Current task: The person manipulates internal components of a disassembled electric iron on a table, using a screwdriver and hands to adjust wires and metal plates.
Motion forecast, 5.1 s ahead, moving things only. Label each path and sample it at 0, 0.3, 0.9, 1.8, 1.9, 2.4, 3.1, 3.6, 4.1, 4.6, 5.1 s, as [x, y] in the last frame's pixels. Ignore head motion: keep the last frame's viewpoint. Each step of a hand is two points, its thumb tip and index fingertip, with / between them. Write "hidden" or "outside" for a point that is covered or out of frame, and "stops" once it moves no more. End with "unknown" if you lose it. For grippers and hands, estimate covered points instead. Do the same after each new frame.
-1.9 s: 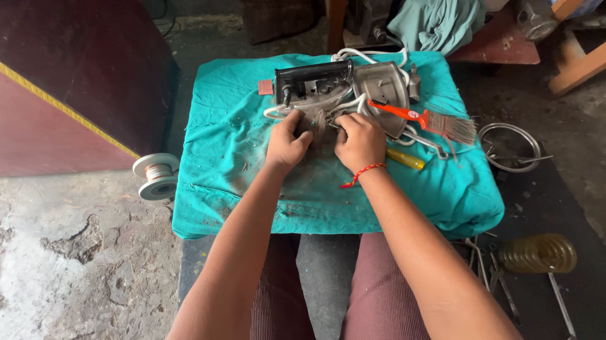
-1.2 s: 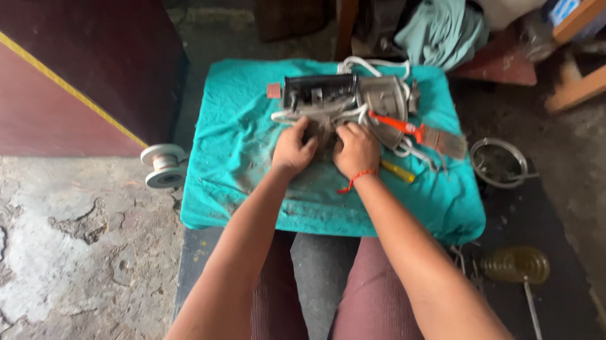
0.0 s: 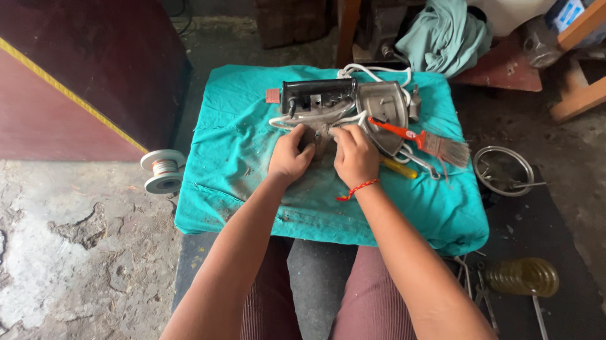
yellow-handled screwdriver: [386, 162] [381, 164] [379, 167] [379, 168] [378, 168] [376, 170] [376, 170] [373, 169] [367, 167] [367, 184] [363, 177]
rusty gray metal plate: [318, 138] [315, 140] [310, 142] [310, 140] [310, 142] [310, 144] [310, 143] [307, 141] [301, 142] stops
left hand: [311, 146]/[308, 136] [308, 148]/[308, 132] [304, 150]/[307, 137] [300, 144]/[296, 139] [306, 147]/[302, 140] [304, 148]/[303, 142] [301, 150]/[301, 144] [300, 145]/[298, 140] stops
right hand: [339, 139]/[333, 131] [333, 144]/[326, 136] [328, 146]/[324, 140] [329, 146]/[326, 142] [330, 146]/[326, 142] [329, 148]/[326, 142] [326, 149]/[324, 143] [328, 151]/[321, 143] [311, 151]/[306, 147] [314, 143]/[310, 136] [307, 143]/[299, 137]

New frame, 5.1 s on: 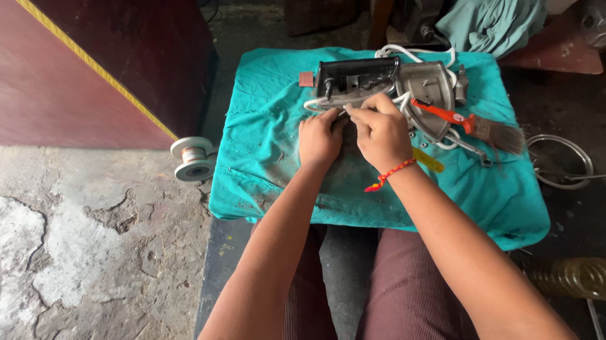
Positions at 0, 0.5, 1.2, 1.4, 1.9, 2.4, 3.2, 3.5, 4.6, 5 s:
yellow-handled screwdriver: [419, 155] [421, 152] [421, 163] [424, 167] [423, 162] [427, 159] [423, 157] [426, 173] hidden hidden
right hand: [356, 116]/[347, 109] [358, 110]/[349, 101] [360, 108]/[353, 98] [362, 106]/[354, 94] [360, 115]/[346, 104] [351, 115]/[341, 103] [356, 115]/[350, 105] [358, 113]/[353, 100] [355, 116]/[353, 108] [355, 115]/[353, 105]

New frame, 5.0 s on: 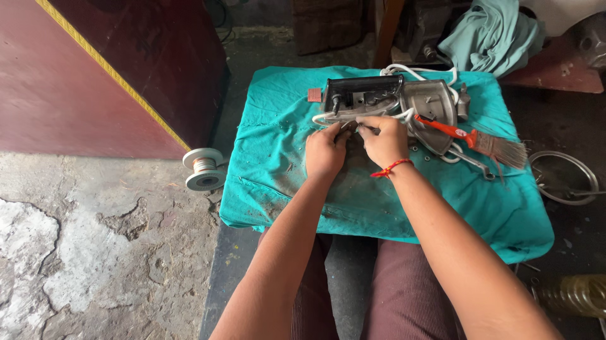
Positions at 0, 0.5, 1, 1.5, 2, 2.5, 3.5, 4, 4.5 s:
yellow-handled screwdriver: hidden [430, 145] [437, 154] [443, 150] [441, 144] [430, 135] [429, 146] stops
rusty gray metal plate: [349, 127] [350, 127] [358, 129] [363, 123] [360, 118] [355, 128] stops
right hand: [360, 128]/[358, 119] [373, 131]/[363, 125] [381, 140]/[376, 135] [384, 136]/[380, 128] [388, 132]/[377, 117] [381, 140]/[369, 132] [382, 141]/[370, 129] [384, 140]/[372, 125] [382, 142]/[372, 130]

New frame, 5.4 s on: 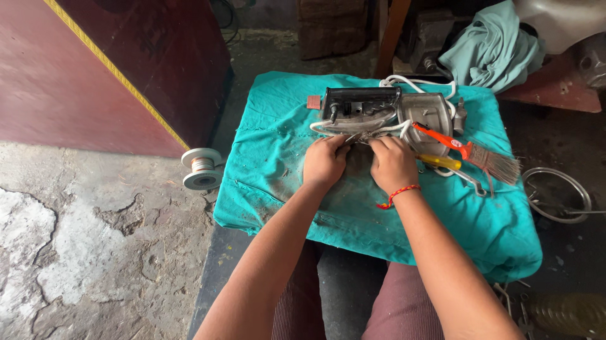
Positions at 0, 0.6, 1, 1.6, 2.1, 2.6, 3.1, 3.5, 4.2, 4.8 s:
yellow-handled screwdriver: [425, 159] [426, 160] [425, 158] [425, 158] [428, 160] [428, 162] [430, 171] [430, 170] [436, 176] [433, 172]
left hand: [347, 147]/[351, 138] [347, 148]/[350, 140] [348, 149]/[352, 139] [349, 148]/[353, 138] [349, 145]/[344, 141] [354, 148]/[349, 146] [353, 143]/[347, 146] [352, 142]/[345, 146] [355, 143]/[351, 129] [354, 137]/[343, 144]
right hand: [377, 152]/[370, 141] [376, 149]/[370, 142] [375, 150]/[370, 142] [375, 149]/[370, 143] [374, 150]/[367, 142] [371, 152]/[369, 149] [372, 162]/[368, 161] [373, 169]/[368, 168] [377, 159]/[373, 156] [378, 163]/[374, 165]

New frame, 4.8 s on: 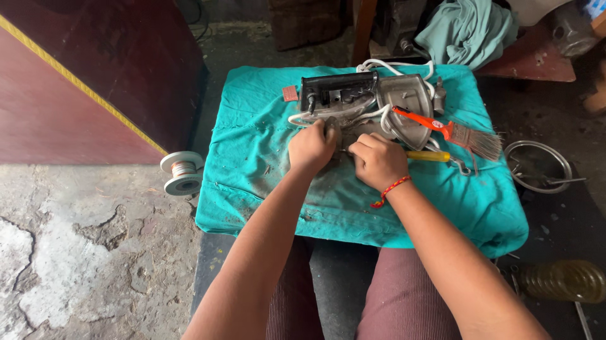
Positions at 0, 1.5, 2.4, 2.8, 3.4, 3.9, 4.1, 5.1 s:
yellow-handled screwdriver: [413, 155] [400, 183] [382, 160] [369, 177] [363, 173] [357, 165] [360, 176] [353, 167]
left hand: [333, 127]/[323, 135] [332, 124]/[324, 133] [329, 121]/[329, 113] stops
right hand: [358, 151]/[354, 154] [342, 146]/[343, 143] [388, 174]/[382, 153] [386, 201]/[370, 177] [378, 203]/[364, 173] [370, 201]/[360, 169] [373, 206]/[362, 174] [366, 201]/[355, 168]

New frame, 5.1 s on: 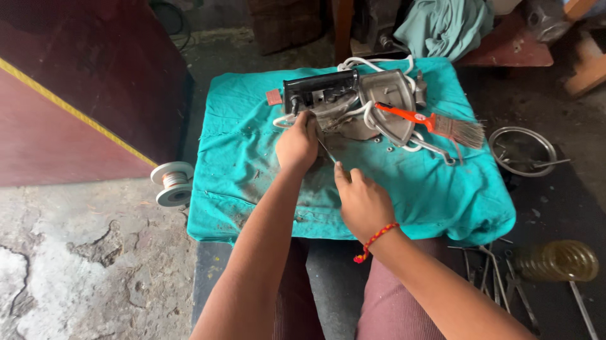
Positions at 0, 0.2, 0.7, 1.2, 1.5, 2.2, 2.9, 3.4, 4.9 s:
yellow-handled screwdriver: [337, 164] [336, 185] [359, 188] [360, 181] [348, 178] [358, 176] [357, 163] [355, 160] [362, 172]
right hand: [352, 197]/[340, 165] [355, 211]/[340, 181] [369, 202]/[359, 184] [371, 200]/[360, 181] [359, 200]/[347, 177] [370, 196]/[359, 175] [371, 178]/[357, 161] [369, 174]/[355, 159] [377, 191]/[362, 170]

